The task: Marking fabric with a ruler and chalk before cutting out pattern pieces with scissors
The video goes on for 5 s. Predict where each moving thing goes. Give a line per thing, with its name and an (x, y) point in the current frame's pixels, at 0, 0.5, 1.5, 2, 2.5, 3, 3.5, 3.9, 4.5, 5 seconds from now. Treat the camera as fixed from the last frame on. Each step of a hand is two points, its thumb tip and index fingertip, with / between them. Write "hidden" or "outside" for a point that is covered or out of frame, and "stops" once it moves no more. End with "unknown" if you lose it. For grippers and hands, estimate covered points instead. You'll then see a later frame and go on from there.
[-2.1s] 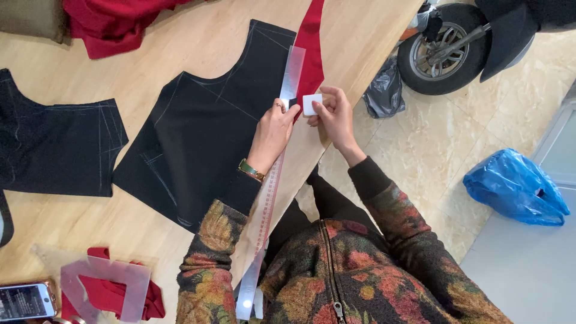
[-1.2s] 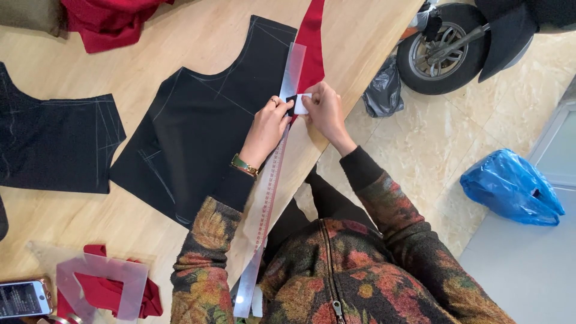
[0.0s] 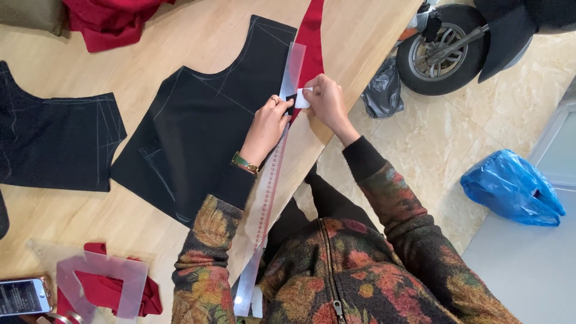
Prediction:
long clear ruler: (270, 178) (270, 178) (269, 183) (270, 173) (182, 110) (242, 43) outside outside outside outside
white square tailor's chalk: (303, 98) (301, 142) (316, 169) (332, 156) (319, 164) (361, 139) (366, 70) (365, 48) (313, 89) (307, 93)
left hand: (290, 116)/(292, 102) (291, 117)/(293, 102) (283, 177)/(264, 177) (278, 174)/(274, 177) (234, 116)/(233, 119) (304, 125)/(292, 111) (318, 120)/(303, 104) (318, 116)/(304, 103) (316, 116)/(303, 103) (312, 118)/(304, 104)
right hand: (304, 92)/(303, 86) (303, 136)/(300, 131) (316, 166)/(316, 166) (331, 154)/(329, 154) (320, 161)/(320, 158) (364, 133)/(361, 139) (371, 62)/(373, 73) (369, 39)/(371, 45) (308, 86)/(308, 77) (304, 90)/(303, 84)

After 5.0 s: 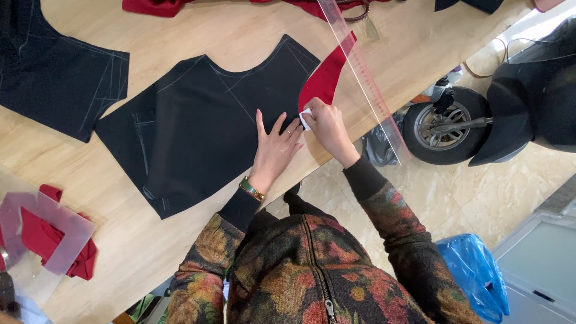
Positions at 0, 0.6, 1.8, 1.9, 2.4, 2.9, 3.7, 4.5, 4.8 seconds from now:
long clear ruler: (346, 38) (346, 38) (346, 38) (346, 38) (346, 38) (346, 38) (335, 21) (333, 14) (333, 12)
white square tailor's chalk: (307, 119) (321, 127) (310, 111) (307, 111) (303, 109) (320, 82) (385, 139) (380, 132) (380, 131)
left hand: (303, 144)/(301, 128) (305, 144)/(302, 127) (303, 139)/(298, 120) (303, 138)/(297, 120) (302, 139)/(297, 120) (301, 140)/(297, 119) (294, 139)/(287, 136) (276, 121)/(270, 127) (278, 122)/(271, 127)
right hand: (305, 116)/(306, 110) (319, 125)/(318, 121) (310, 115)/(312, 106) (309, 114)/(309, 105) (305, 109)/(306, 102) (319, 82)/(326, 75) (387, 132)/(390, 137) (384, 125)/(386, 128) (382, 126)/(385, 128)

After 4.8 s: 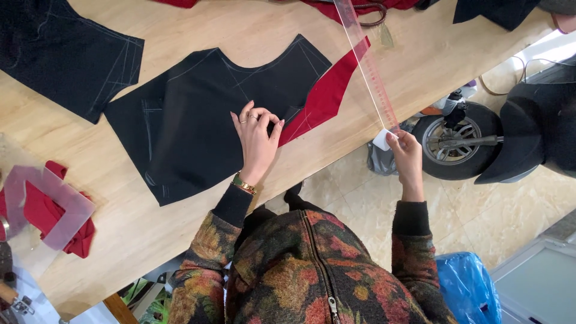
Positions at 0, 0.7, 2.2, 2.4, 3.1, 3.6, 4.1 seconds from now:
long clear ruler: (348, 16) (347, 14) (348, 0) outside outside stops
white square tailor's chalk: (384, 140) (384, 140) (391, 125) (387, 92) (383, 72) stops
black chalk-marked bodice fabric piece: (210, 121) (210, 123) (210, 123) (210, 123) (209, 119) (203, 124) (188, 128)
left hand: (282, 121)/(275, 125) (296, 132)/(289, 135) (282, 145)/(276, 142) (256, 138)/(250, 136) (171, 163)/(149, 162) (165, 158)/(156, 160) (142, 149)/(144, 147)
right hand: (387, 134)/(391, 136) (386, 133)/(389, 136) (396, 117)/(393, 122) (394, 84)/(395, 89) (317, 60)/(324, 48) (244, 103)/(243, 92) (205, 117)/(203, 85)

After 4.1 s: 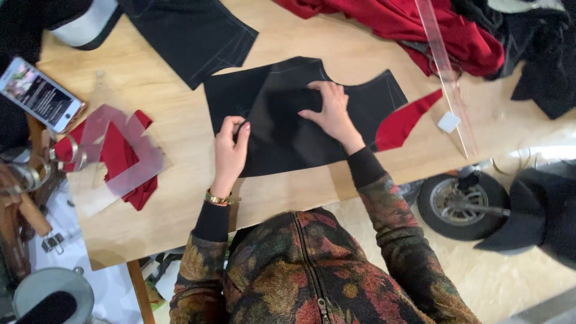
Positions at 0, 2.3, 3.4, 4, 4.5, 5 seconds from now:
black chalk-marked bodice fabric piece: (292, 119) (238, 111) (234, 116) (243, 98) stops
large metal tailor's scissors: (430, 54) (430, 54) (430, 54) (430, 54) (427, 57) (443, 36)
left hand: (246, 125)/(246, 124) (167, 101)/(157, 95) (272, 146)/(266, 119) (292, 124)/(280, 98) (362, 167)/(356, 138) (363, 165)/(357, 136)
right hand: (300, 114)/(309, 86) (258, 23)/(273, 9) (356, 174)/(360, 165) (412, 168)/(421, 160) (469, 71)/(467, 57) (504, 42)/(509, 37)

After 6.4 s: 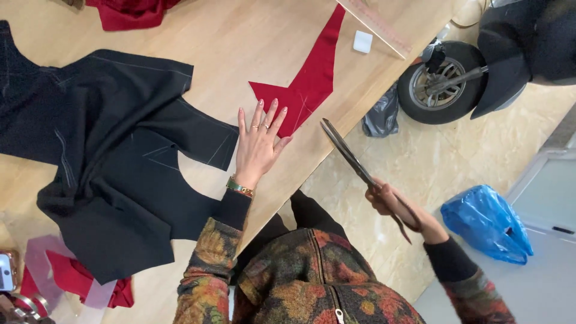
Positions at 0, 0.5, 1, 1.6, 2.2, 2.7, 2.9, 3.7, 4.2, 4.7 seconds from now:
large metal tailor's scissors: (364, 175) (364, 160) (366, 152) (363, 155) (361, 157) (358, 159) (356, 159) (349, 162) (347, 161) (344, 161)
right hand: (385, 181)/(359, 188) (368, 157)/(350, 165) (387, 144)/(356, 165) (367, 151)/(362, 172) (365, 156)/(348, 159) (362, 154)/(343, 163) (358, 154)/(343, 170) (352, 157)/(335, 166) (350, 158)/(335, 164) (346, 158)/(331, 164)

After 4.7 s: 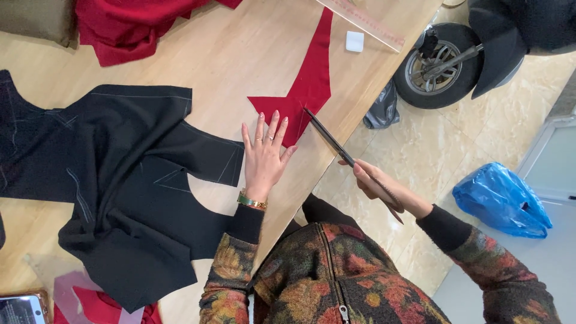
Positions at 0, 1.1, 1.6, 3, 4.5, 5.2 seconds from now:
large metal tailor's scissors: (352, 164) (342, 166) (339, 165) (332, 167) (352, 174) (369, 153)
left hand: (296, 145)/(288, 118) (296, 145)/(287, 118) (296, 146)/(287, 118) (296, 146)/(287, 117) (298, 148)/(287, 120) (326, 153)/(303, 126)
right hand: (354, 162)/(340, 167) (345, 162)/(331, 175) (342, 164)/(333, 181) (334, 163)/(327, 183) (359, 175)/(345, 189) (373, 155)/(364, 167)

